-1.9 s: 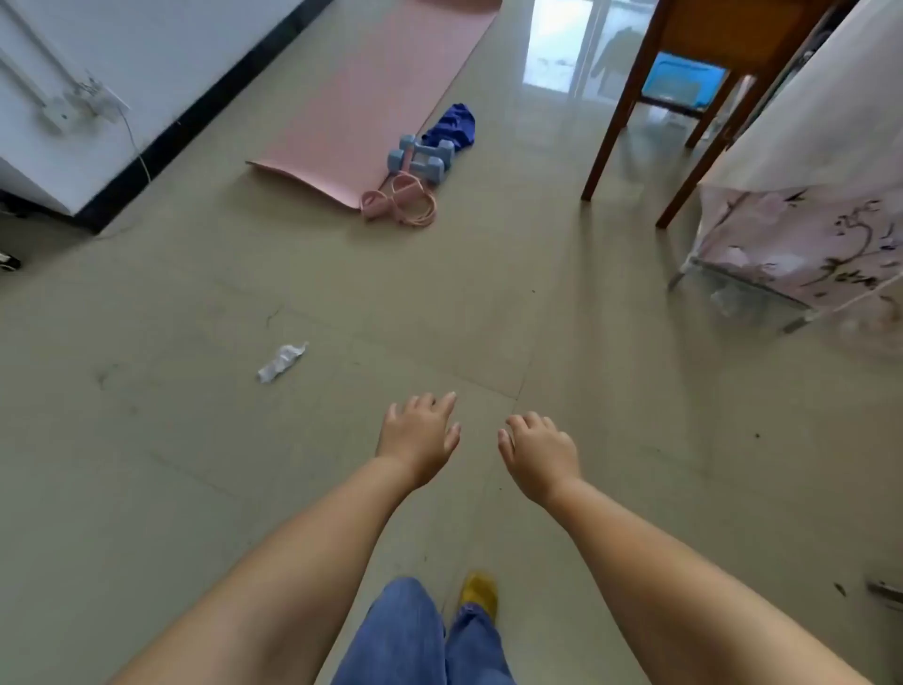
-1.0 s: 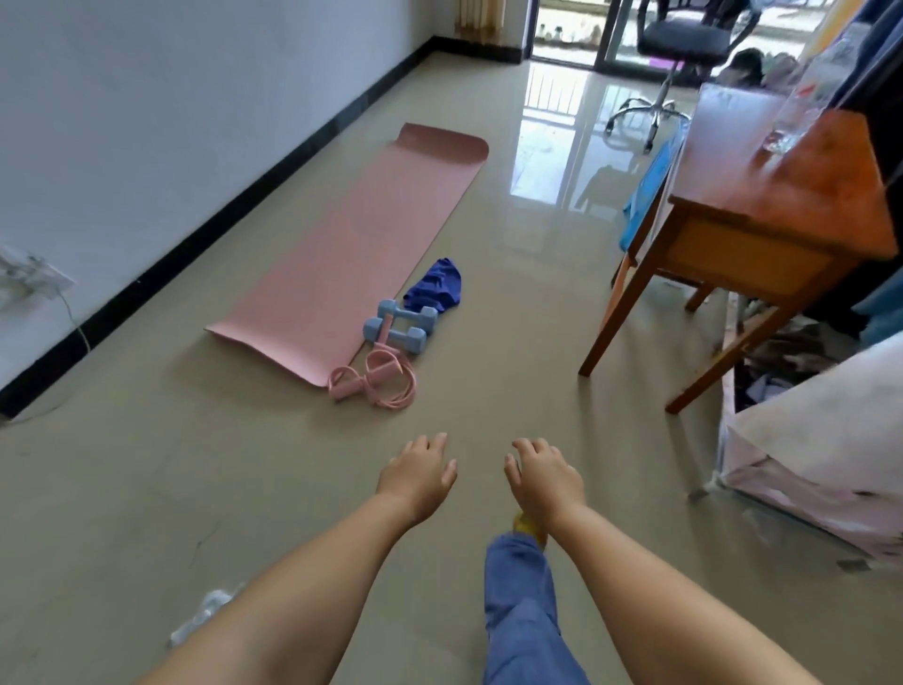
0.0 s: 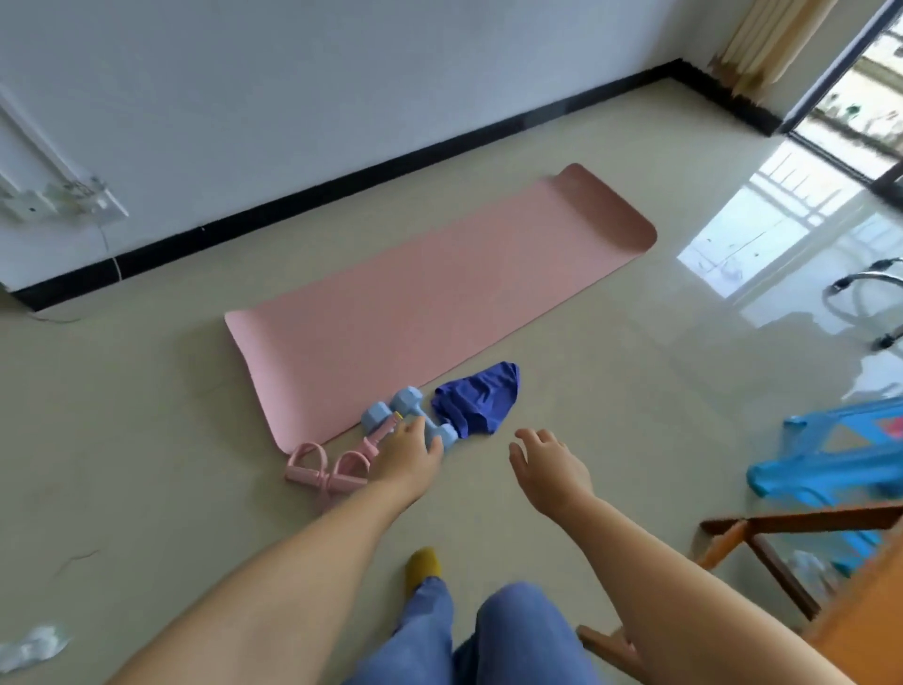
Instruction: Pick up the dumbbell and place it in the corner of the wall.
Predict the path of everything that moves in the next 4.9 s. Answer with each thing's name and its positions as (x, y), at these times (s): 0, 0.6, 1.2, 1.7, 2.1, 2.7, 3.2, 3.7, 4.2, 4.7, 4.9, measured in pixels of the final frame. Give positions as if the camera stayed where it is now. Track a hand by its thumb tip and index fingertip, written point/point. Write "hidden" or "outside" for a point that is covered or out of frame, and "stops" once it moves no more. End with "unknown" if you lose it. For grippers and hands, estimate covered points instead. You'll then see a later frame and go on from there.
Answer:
light blue dumbbell: (391, 429) (391, 429) (398, 442) (411, 441) (419, 405) (468, 328) (646, 264) (740, 166) (805, 100) (830, 49) (827, 26)
light blue dumbbell: (425, 419) (425, 419) (428, 423) (442, 405) (467, 370) (578, 334) (740, 304) (841, 197) (899, 128) outside outside
left hand: (436, 434)/(422, 419) (412, 410)/(406, 413) (394, 426)/(396, 429) (413, 430)/(411, 430) (429, 388)/(431, 389) (482, 315)/(482, 316) (664, 256)/(663, 257) (758, 161)/(758, 161) (822, 96)/(821, 97) (844, 45)/(843, 45) (839, 23)/(841, 21)
right hand: (516, 440)/(516, 432) (447, 390)/(443, 388) (414, 419)/(417, 421) (429, 401)/(432, 404) (453, 365)/(457, 366) (561, 318)/(563, 320) (726, 286)/(730, 285) (830, 183)/(835, 181) (889, 119)/(896, 114) outside (901, 35)/outside

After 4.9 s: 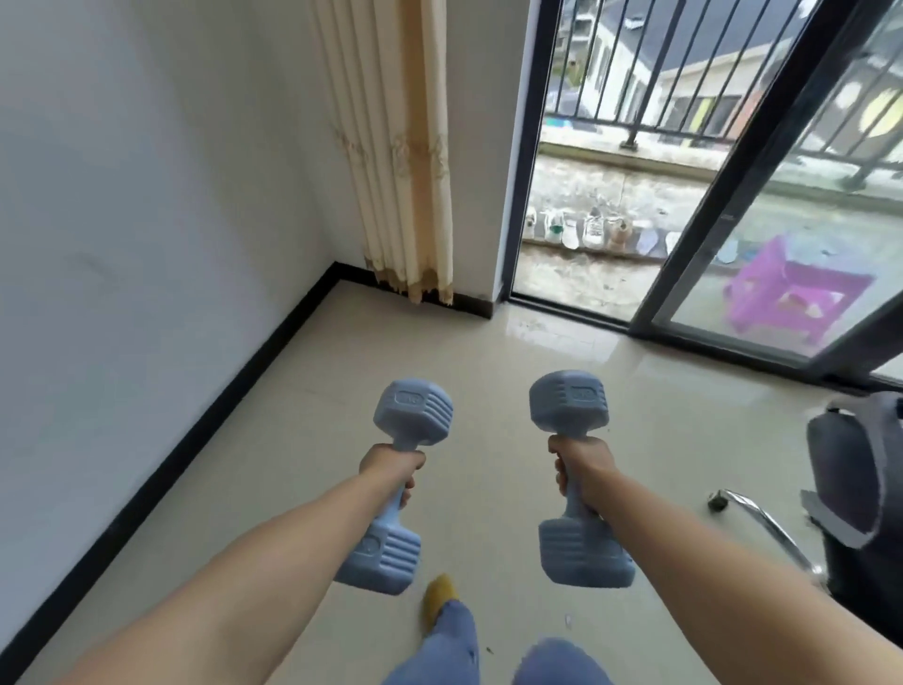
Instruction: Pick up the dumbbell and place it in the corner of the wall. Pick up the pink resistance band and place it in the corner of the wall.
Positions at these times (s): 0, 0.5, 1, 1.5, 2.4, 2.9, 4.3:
light blue dumbbell: (397, 486) (390, 371) (397, 347) (427, 367) (445, 371) stops
light blue dumbbell: (577, 479) (518, 333) (485, 306) (469, 344) (474, 348) (467, 350) (467, 350)
left hand: (417, 460)/(416, 466) (401, 298)/(399, 299) (411, 265)/(408, 264) (439, 313)/(437, 313) (454, 327)/(451, 328) (452, 281)/(449, 280) (390, 205)/(372, 208)
right hand: (552, 449)/(556, 452) (496, 296)/(498, 294) (471, 268)/(472, 267) (461, 319)/(461, 318) (468, 330)/(468, 328) (470, 285)/(479, 288) (410, 210)/(403, 209)

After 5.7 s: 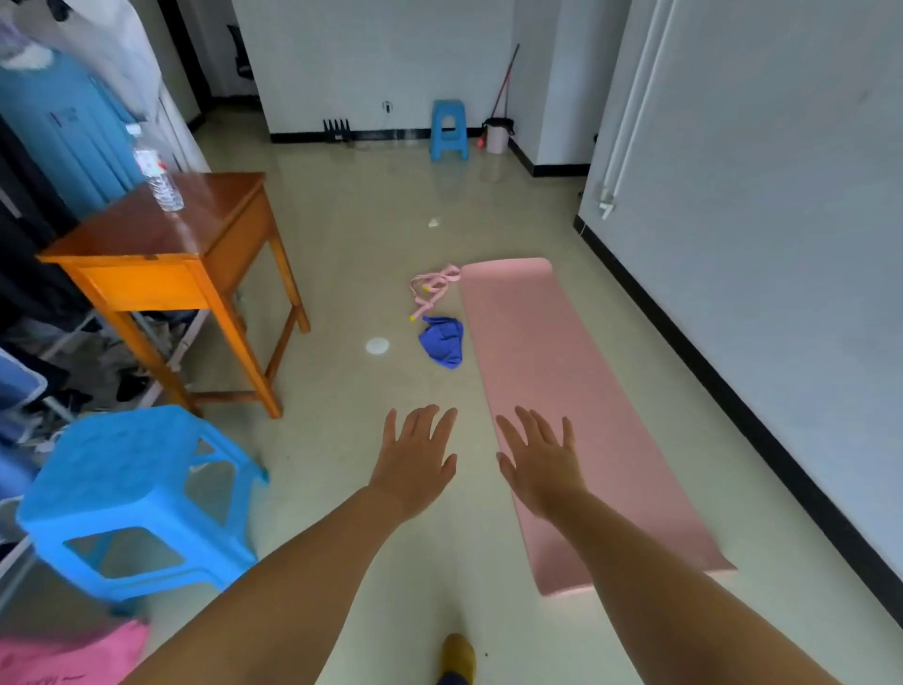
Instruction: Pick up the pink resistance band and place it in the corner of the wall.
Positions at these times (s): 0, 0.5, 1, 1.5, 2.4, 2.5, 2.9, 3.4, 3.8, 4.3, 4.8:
pink pedal resistance band: (433, 288) (433, 288) (433, 288) (433, 288) (433, 288) (433, 288) (434, 285) (433, 277) (442, 214) (458, 166) (425, 204)
left hand: (454, 447)/(450, 404) (362, 302)/(356, 279) (358, 222)/(360, 210) (394, 176)/(396, 175) (420, 204)/(430, 204) (422, 220)/(432, 220) (434, 276)/(448, 271) (431, 267)/(444, 264) (436, 202)/(452, 196) (455, 155)/(468, 145) (436, 199)/(440, 184)
right hand: (503, 455)/(506, 434) (410, 311)/(413, 294) (397, 238)/(400, 233) (425, 194)/(429, 192) (429, 232)/(437, 235) (429, 245)/(438, 249) (423, 300)/(436, 300) (431, 288)/(439, 290) (443, 223)/(456, 227) (447, 172)/(453, 175) (393, 210)/(400, 213)

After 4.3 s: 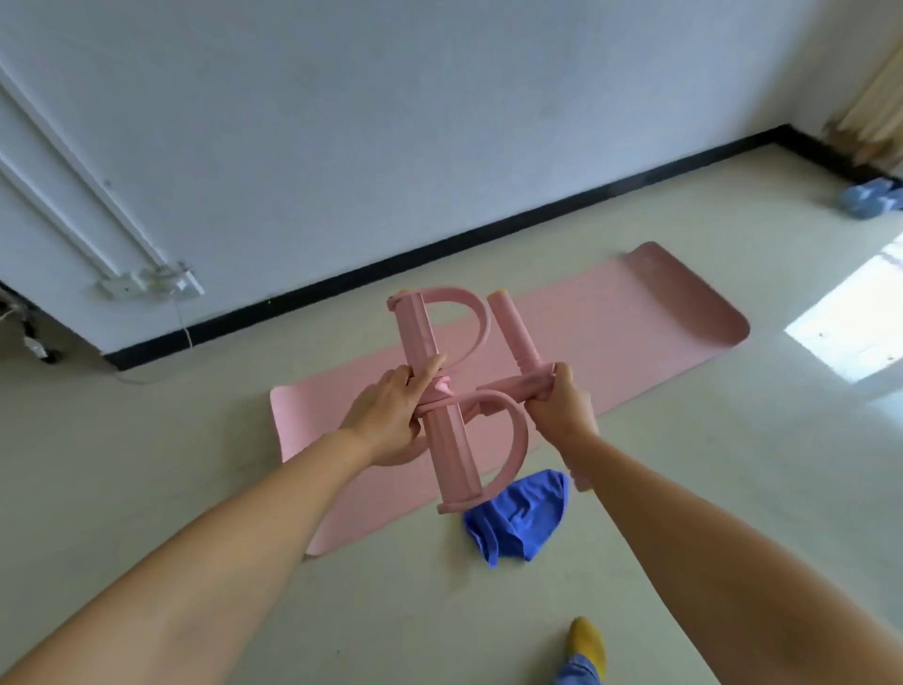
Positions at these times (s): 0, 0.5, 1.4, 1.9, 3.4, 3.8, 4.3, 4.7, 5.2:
pink pedal resistance band: (466, 395) (875, 318) outside outside (879, 89) (821, 168) (814, 181) (834, 148) (834, 148)
left hand: (418, 413)/(441, 348) (817, 316)/(887, 263) outside outside (867, 75)/(872, 78) (812, 158)/(816, 159) (806, 175)/(813, 172) (846, 121)/(852, 119) outside
right hand: (537, 400)/(542, 383) outside outside outside outside/(901, 103) (835, 175)/(829, 182) (832, 189)/(831, 196) (876, 132)/(879, 140) outside

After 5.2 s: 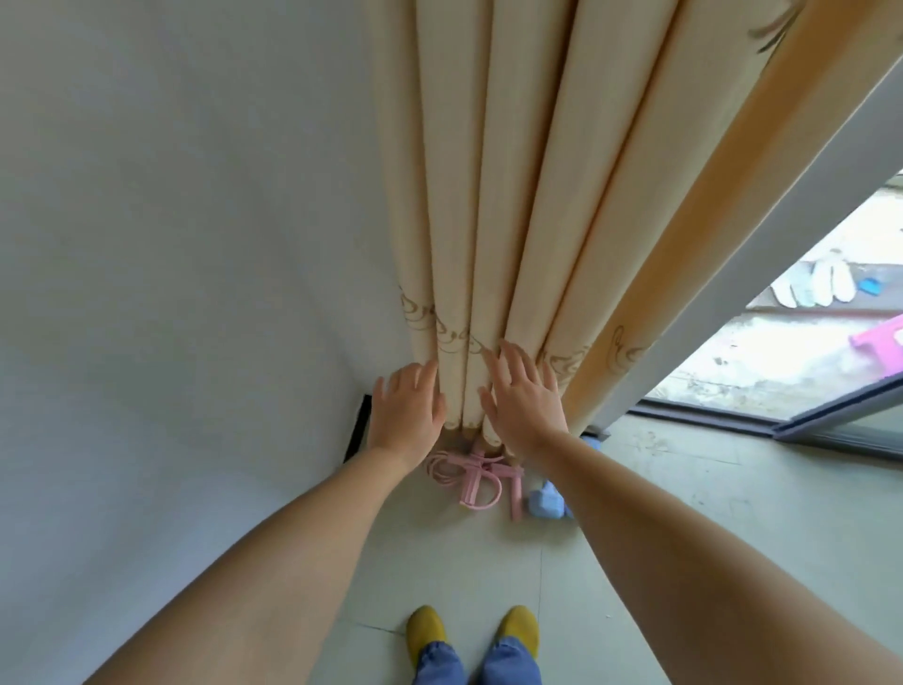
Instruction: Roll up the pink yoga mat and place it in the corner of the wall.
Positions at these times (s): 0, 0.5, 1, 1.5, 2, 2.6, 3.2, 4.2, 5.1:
left hand: (439, 393)/(432, 358) (298, 444)/(254, 395) outside unknown
right hand: (482, 383)/(488, 341) (362, 411)/(342, 361) outside outside unknown

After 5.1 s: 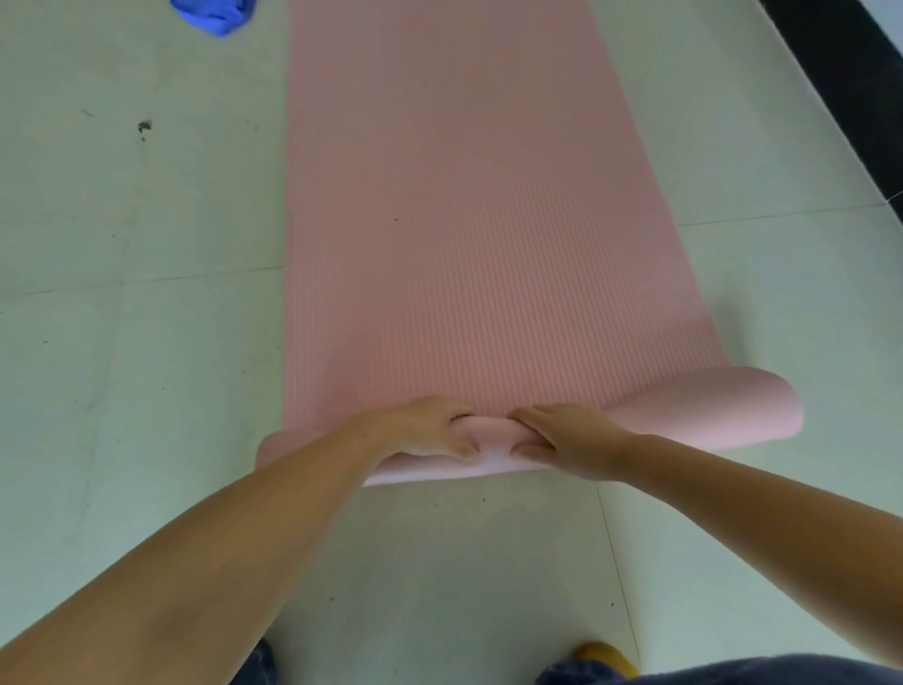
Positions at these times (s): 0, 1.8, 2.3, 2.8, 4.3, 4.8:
pink yoga mat: (487, 268) (452, 216) (448, 199) (444, 189) (435, 146) (436, 134)
left hand: (477, 454)/(474, 431) (383, 367)/(421, 305) (383, 334)/(406, 273) (384, 291)/(408, 231) (398, 242)/(429, 182) (425, 218)/(428, 139)
right hand: (512, 448)/(509, 422) (450, 396)/(450, 324) (459, 323)/(429, 291) (475, 333)/(458, 251) (483, 245)/(461, 182) (474, 186)/(463, 159)

